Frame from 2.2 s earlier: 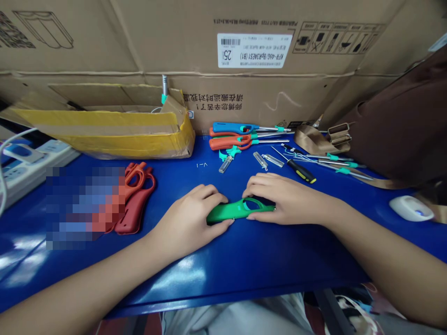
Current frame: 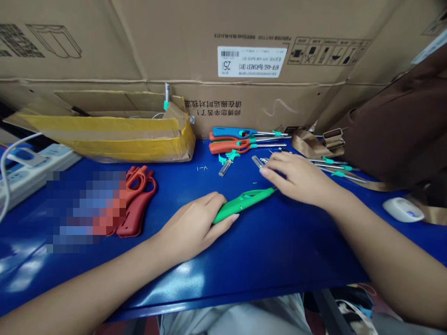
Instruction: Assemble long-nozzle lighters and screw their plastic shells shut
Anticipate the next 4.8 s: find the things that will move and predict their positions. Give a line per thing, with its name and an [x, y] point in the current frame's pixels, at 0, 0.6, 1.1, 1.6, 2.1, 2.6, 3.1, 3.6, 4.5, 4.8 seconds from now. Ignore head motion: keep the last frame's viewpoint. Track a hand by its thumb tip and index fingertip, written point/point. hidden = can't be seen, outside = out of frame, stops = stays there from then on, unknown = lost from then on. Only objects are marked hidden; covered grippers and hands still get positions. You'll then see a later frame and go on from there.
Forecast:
green long-nozzle lighter: [248, 199] [254, 209] [254, 210] [256, 208] [255, 209] [261, 210] [265, 214] stops
black and yellow screwdriver: hidden [291, 166] [276, 152] [292, 155] [282, 163] [286, 159] [283, 169] stops
tiny screw: [255, 182] [255, 182] [255, 182] [255, 182] [255, 182] [249, 186] [234, 209] [235, 210] stops
left hand: [236, 216]/[224, 219] [236, 224]/[233, 219] [230, 221]/[235, 209] [231, 220]/[238, 207] [232, 221]/[238, 209] [233, 227]/[242, 211] [240, 224]/[241, 205] [236, 215]/[240, 216] [236, 216]/[238, 217] [235, 217]/[236, 218]
right hand: [262, 177]/[267, 177] [285, 168]/[289, 162] [275, 155]/[270, 153] [278, 157]/[290, 140] [272, 162]/[272, 151] [273, 158]/[281, 141] [281, 153]/[288, 146] [284, 152]/[290, 145] [281, 156]/[286, 147] [282, 157]/[285, 148]

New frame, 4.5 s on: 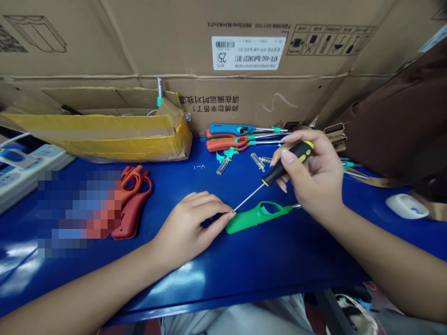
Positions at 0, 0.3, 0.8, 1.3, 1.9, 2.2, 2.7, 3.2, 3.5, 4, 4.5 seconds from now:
green long-nozzle lighter: [263, 214] [263, 214] [263, 213] [262, 213] [262, 213] [263, 214] [259, 217] [255, 217] stops
black and yellow screwdriver: [279, 169] [280, 169] [277, 173] [277, 177] [284, 168] [284, 169] [284, 173] [271, 194] [269, 199] [271, 199] [268, 201]
left hand: [233, 217]/[235, 217] [232, 218]/[234, 218] [233, 219]/[233, 222] [233, 221]/[236, 222] [238, 236]/[239, 212] [232, 219]/[238, 212] [229, 241]/[240, 214] [241, 236]/[244, 216] stops
right hand: [279, 153]/[285, 144] [280, 154]/[284, 145] [277, 160]/[283, 151] [272, 169]/[280, 156] [290, 152]/[293, 138] [292, 149]/[295, 137] [289, 159]/[291, 136] [268, 207]/[278, 152] [263, 213]/[271, 159] [264, 215]/[271, 160] [259, 216]/[262, 163]

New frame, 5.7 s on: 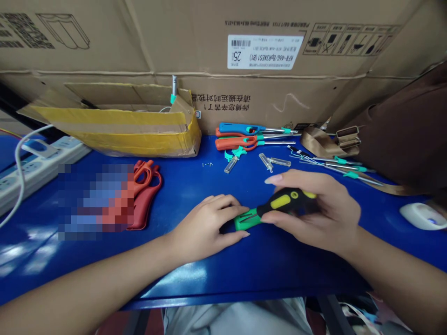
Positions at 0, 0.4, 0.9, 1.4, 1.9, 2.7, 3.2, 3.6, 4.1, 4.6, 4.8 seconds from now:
black and yellow screwdriver: [279, 203] [278, 212] [278, 207] [278, 202] [280, 211] [282, 212] [267, 206] [269, 209] [272, 205] [271, 215] [273, 214]
right hand: [266, 215]/[270, 177] [272, 227]/[262, 187] [290, 223]/[272, 173] [277, 213]/[271, 177] [275, 226]/[264, 185] [300, 224]/[272, 184] [289, 217]/[269, 173] [286, 219]/[265, 187] [269, 217]/[263, 182] [278, 229]/[258, 198] [277, 226]/[261, 195]

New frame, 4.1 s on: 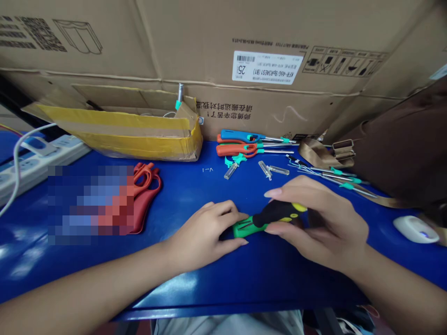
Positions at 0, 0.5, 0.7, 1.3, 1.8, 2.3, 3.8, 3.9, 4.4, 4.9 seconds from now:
green long-nozzle lighter: [251, 226] [249, 226] [249, 226] [251, 227] [250, 227] [247, 227] [245, 228] [260, 226] [250, 225] [215, 152]
black and yellow screwdriver: [273, 213] [272, 222] [273, 222] [272, 217] [271, 216] [270, 226] hidden hidden [285, 168] [255, 176]
left hand: [246, 243]/[250, 224] [246, 241]/[251, 220] [246, 242]/[251, 221] [247, 242]/[251, 223] [247, 242]/[251, 221] [247, 240]/[251, 221] [241, 238]/[245, 227] [232, 238]/[241, 225] [219, 242]/[214, 237] [194, 174]/[185, 179]
right hand: [270, 225]/[266, 190] [278, 237]/[260, 205] [278, 234]/[264, 203] [266, 231]/[264, 188] [283, 231]/[265, 186] [279, 240]/[259, 213] [273, 232]/[269, 208] [293, 186]/[297, 177] [264, 170]/[258, 162] [242, 180]/[232, 172]

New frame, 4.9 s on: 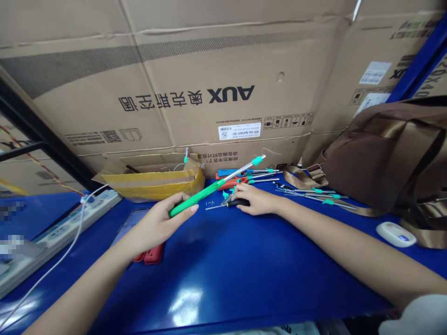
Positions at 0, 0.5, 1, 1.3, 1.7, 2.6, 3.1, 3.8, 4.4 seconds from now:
green long-nozzle lighter: [212, 190] [224, 187] [234, 186] [236, 189] [240, 192] [236, 194] stops
black and yellow screwdriver: [233, 203] [232, 211] [232, 211] [232, 211] [232, 211] [273, 225] [284, 216] [281, 210] [281, 210]
orange lighter shell half: [141, 254] [141, 254] [141, 254] [141, 254] [141, 254] [153, 227] [173, 226] [237, 237] [236, 236]
left hand: [198, 207]/[193, 211] [216, 195]/[209, 197] [229, 194]/[228, 187] [231, 194]/[230, 187] [238, 201]/[238, 196] [158, 234]/[146, 235] [168, 237]/[164, 239] [239, 247]/[234, 233] [236, 247]/[236, 233]
right hand: [238, 208]/[229, 203] [233, 224]/[225, 204] [234, 213]/[233, 196] [253, 207]/[249, 193] [259, 205]/[258, 199] [289, 232]/[285, 229] [282, 212]/[277, 205] [253, 238]/[251, 234] [252, 248]/[261, 242]

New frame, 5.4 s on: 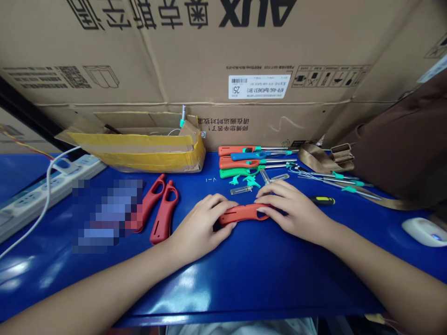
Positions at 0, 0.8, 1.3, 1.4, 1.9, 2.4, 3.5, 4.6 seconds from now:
orange lighter shell half: [244, 214] [243, 214] [254, 225] [254, 236] [256, 245] [254, 239] [247, 229] [249, 223]
orange lighter shell half: [244, 208] [243, 208] [248, 214] [249, 214] [245, 207] [236, 200] stops
metal nozzle tube with wire: hidden hidden hidden hidden [317, 156] [306, 166] [297, 161] [278, 220]
left hand: [233, 223]/[239, 211] [233, 218]/[240, 210] [230, 219]/[242, 216] [233, 229]/[246, 226] [246, 249]/[244, 224] [242, 258]/[255, 227] [235, 242]/[232, 229] [235, 228]/[238, 218]
right hand: [261, 207]/[256, 209] [262, 209]/[257, 206] [321, 181]/[316, 170] [323, 182]/[316, 173] [325, 164]/[320, 161] [308, 169]/[303, 169] [296, 172]/[292, 177] [277, 222]/[276, 226]

